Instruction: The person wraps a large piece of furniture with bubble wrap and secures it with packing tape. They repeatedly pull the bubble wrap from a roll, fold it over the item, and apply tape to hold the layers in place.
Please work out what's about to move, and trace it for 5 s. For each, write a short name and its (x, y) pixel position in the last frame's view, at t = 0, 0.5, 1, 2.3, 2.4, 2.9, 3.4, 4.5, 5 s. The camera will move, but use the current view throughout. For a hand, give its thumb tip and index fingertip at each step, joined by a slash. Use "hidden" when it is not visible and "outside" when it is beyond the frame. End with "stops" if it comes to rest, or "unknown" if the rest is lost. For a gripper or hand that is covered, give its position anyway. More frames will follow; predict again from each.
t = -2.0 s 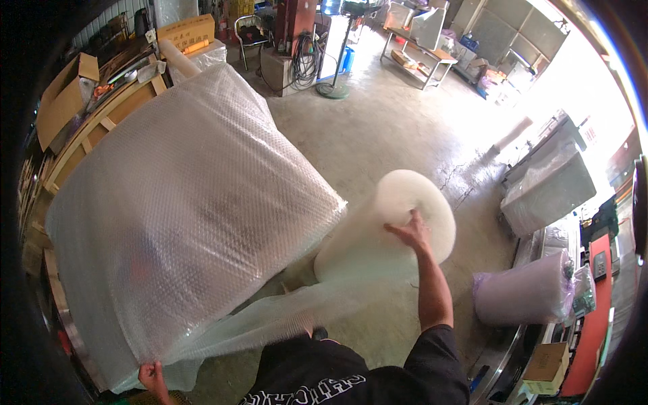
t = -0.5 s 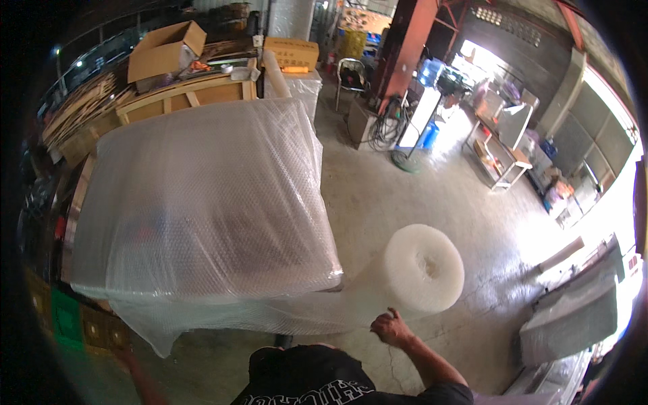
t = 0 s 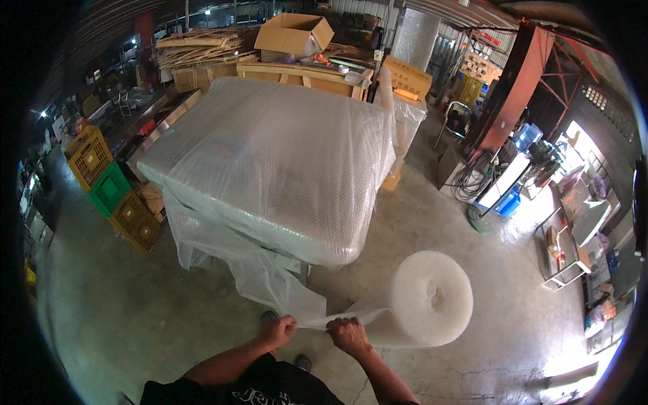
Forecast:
unrolled length of bubble wrap: (278, 289) (252, 287) (243, 289) (163, 348) (157, 348) (156, 329) (166, 326) outside outside
left hand: (295, 328)/(291, 325) (317, 351)/(313, 335) (320, 354)/(316, 338) (135, 403)/(134, 403) (131, 403)/(131, 402) outside outside unknown
right hand: (330, 331)/(332, 327) (317, 346)/(320, 342) (337, 351)/(340, 349) (220, 403)/(210, 381) (208, 400)/(207, 389) outside (183, 352)/(175, 348) outside outside

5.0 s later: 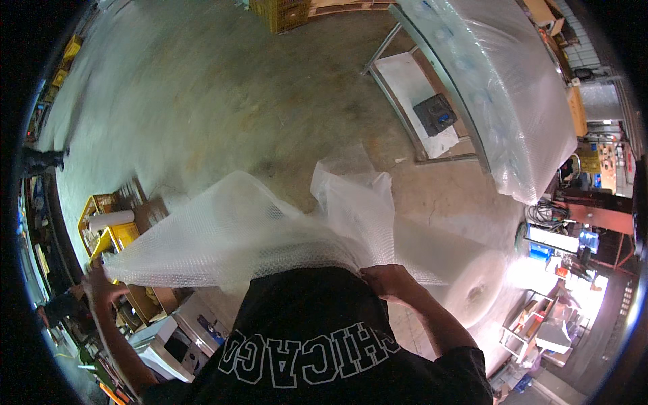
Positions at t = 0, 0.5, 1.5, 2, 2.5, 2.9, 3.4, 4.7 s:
unrolled length of bubble wrap: (253, 238) (270, 224) (258, 183) (232, 119) (204, 78) (218, 67) (218, 75) (214, 58)
left hand: (122, 286)/(109, 262) (148, 248)/(148, 238) (102, 116)/(104, 113) (118, 38)/(121, 36) (128, 3)/outside (130, 4)/(134, 1) (114, 15)/(115, 13) outside
right hand: (366, 285)/(364, 277) (384, 229)/(383, 221) (402, 219)/(404, 213) (377, 207)/(377, 203) (343, 186)/(348, 181) (350, 185)/(356, 179) (354, 192)/(354, 188) (335, 237)/(345, 230)

